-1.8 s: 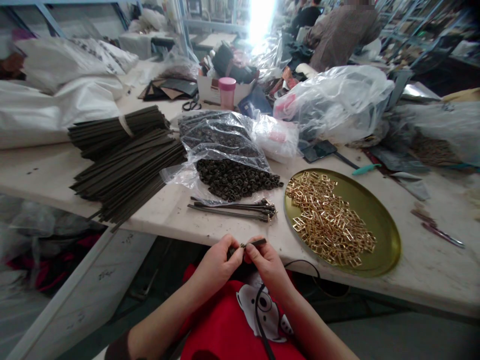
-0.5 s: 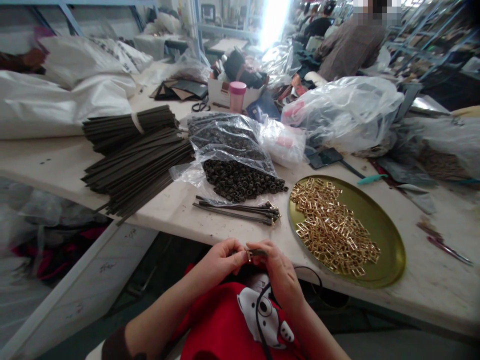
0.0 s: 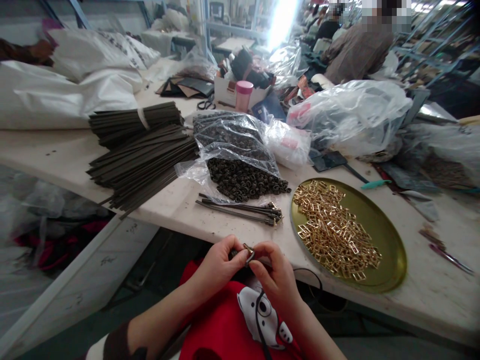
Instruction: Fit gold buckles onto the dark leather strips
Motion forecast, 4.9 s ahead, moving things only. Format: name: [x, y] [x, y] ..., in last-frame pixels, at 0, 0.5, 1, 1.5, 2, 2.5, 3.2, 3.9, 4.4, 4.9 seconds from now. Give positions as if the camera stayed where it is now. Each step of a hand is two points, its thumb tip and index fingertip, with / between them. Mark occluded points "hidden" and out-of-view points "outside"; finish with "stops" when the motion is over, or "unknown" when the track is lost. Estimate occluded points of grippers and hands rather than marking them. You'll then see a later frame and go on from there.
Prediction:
dark leather strip: [253, 255] [246, 246] [244, 247] [242, 256] [242, 256] [241, 258] [242, 252] [241, 250] [242, 252] [244, 247]
left hand: [248, 251]/[243, 258] [249, 249]/[247, 254] [249, 250]/[247, 253] [251, 260]/[248, 262] [248, 260]/[248, 265] [243, 263]/[251, 268] [248, 257]/[247, 269] [250, 253]/[248, 265] [243, 261]/[248, 269] [245, 250]/[251, 241]
right hand: [253, 260]/[252, 254] [259, 249]/[246, 247] [256, 248]/[246, 248] [247, 260]/[246, 258] [250, 258]/[250, 266] [251, 261]/[251, 266] [252, 254]/[258, 260] [252, 262]/[247, 254] [254, 256]/[248, 256] [254, 249]/[249, 252]

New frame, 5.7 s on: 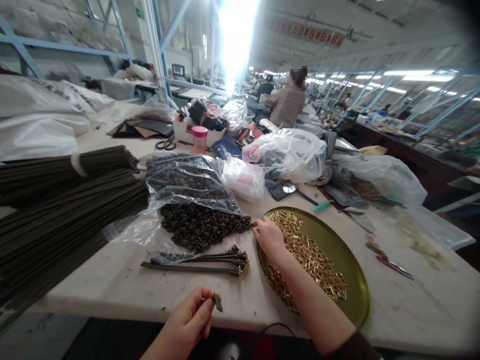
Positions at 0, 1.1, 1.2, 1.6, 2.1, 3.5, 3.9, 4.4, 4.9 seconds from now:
dark leather strip: [213, 299] [202, 299] [205, 293] [207, 285] [210, 279] [205, 305] [205, 310] [198, 304] [199, 307]
small dark leather loop: [253, 225] [215, 296] [215, 293] [210, 284] [214, 278] hidden hidden [208, 301] [210, 305]
left hand: [216, 297]/[216, 308] [191, 307]/[194, 317] [194, 303]/[194, 315] [195, 291]/[194, 304] [202, 280]/[205, 288] [201, 324]/[218, 269] [195, 335]/[218, 274] [199, 317]/[208, 303] [203, 319]/[209, 302]
right hand: [255, 228]/[254, 229] [207, 310]/[210, 298] [209, 306]/[211, 297] [208, 290]/[209, 285] [216, 272]/[211, 279] [211, 309]/[205, 316] [207, 320]/[205, 320] [218, 295]/[217, 299] [218, 306]/[215, 313]

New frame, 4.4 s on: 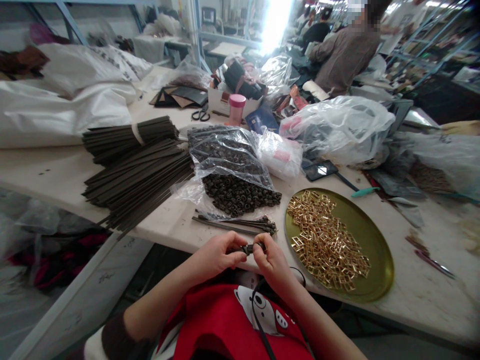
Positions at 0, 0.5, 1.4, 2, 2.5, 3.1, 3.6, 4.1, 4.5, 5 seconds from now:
dark leather strip: [239, 249] [238, 251] [238, 255] [236, 258] [237, 256] [236, 250] [208, 239] [210, 231] stops
gold buckle: [251, 249] [252, 253] [250, 257] [250, 260] [253, 258] [258, 247] [251, 243] stops
small dark leather loop: [246, 249] [247, 252] [247, 256] [247, 259] [249, 257] [256, 246] [248, 242] [249, 239] hidden hidden
dark leather strip: hidden hidden hidden hidden hidden hidden hidden [170, 191] [230, 241] [243, 256]
left hand: [243, 256]/[249, 249] [247, 258]/[250, 249] [246, 260]/[249, 258] [245, 263]/[246, 263] [244, 262]/[247, 262] [249, 250]/[248, 244] [193, 225]/[191, 227] [164, 198]/[165, 199] [212, 247]/[217, 244] [249, 254]/[252, 259]
right hand: [255, 246]/[254, 249] [256, 253]/[254, 257] [256, 257]/[253, 258] [254, 263]/[246, 257] [258, 260]/[248, 250] [259, 257]/[254, 247] [256, 250]/[255, 240] [265, 249]/[265, 240] [261, 246]/[257, 240] [261, 236]/[261, 251]

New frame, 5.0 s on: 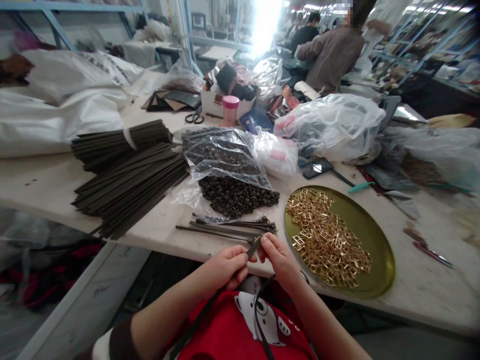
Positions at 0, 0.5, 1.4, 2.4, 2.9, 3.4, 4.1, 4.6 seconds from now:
dark leather strip: [244, 260] [247, 261] [250, 252] [251, 208] [241, 225] [242, 233] [254, 249] [248, 251]
small dark leather loop: hidden hidden hidden [272, 196] [265, 207] [250, 234] [260, 249] [260, 249]
left hand: [250, 257]/[254, 262] [255, 261]/[256, 260] [198, 268]/[192, 272] [249, 215]/[249, 217] [247, 228]/[249, 231] [247, 240]/[247, 242] [253, 250]/[254, 254] [258, 255]/[249, 253]
right hand: [262, 238]/[262, 253] [264, 238]/[265, 254] [309, 235]/[306, 251] [273, 201]/[272, 199] [268, 209]/[263, 204] [250, 239]/[250, 236] [258, 244]/[260, 253] [266, 249]/[262, 241]

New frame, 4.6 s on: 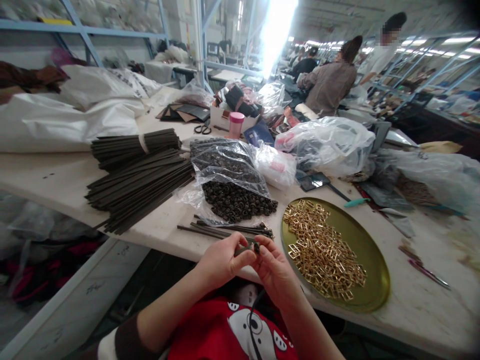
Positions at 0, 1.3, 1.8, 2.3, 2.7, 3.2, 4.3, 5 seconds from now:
dark leather strip: [245, 249] [257, 249] [258, 242] [261, 243] [261, 238] [248, 235] [249, 238] [244, 240]
gold buckle: hidden hidden hidden [294, 225] [294, 225] [254, 252] [258, 250] [252, 250]
left hand: [253, 252]/[246, 253] [249, 256]/[252, 268] [247, 249]/[249, 255] [256, 247]/[252, 261] [260, 244]/[257, 256] [254, 246]/[251, 254] [258, 248]/[253, 259] [253, 249]/[251, 257]
right hand: [261, 247]/[258, 241] [257, 251]/[255, 245] [254, 251]/[248, 254] [297, 226]/[296, 228] [294, 227]/[293, 230] [258, 260]/[257, 251] [264, 249]/[258, 245] [255, 254]/[252, 244]

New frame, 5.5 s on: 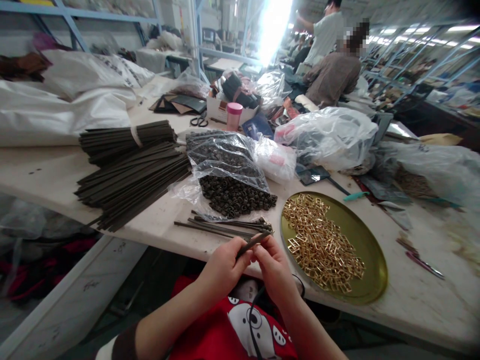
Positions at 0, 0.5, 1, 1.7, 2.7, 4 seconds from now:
dark leather strip: [251, 244] [258, 246] [246, 240] [252, 247] [252, 251] [246, 257]
gold buckle: [255, 247] [255, 250] [259, 245] [264, 242] [252, 256] [248, 258]
left hand: [252, 252]/[252, 259] [252, 252]/[253, 260] [241, 247]/[244, 256] [243, 255]/[242, 266] [249, 257]/[247, 264] [248, 259]/[248, 267]
right hand: [255, 246]/[253, 243] [265, 245]/[251, 251] [263, 245]/[264, 238] [266, 244]/[266, 238] [258, 246]/[253, 254] [251, 270]/[246, 267]

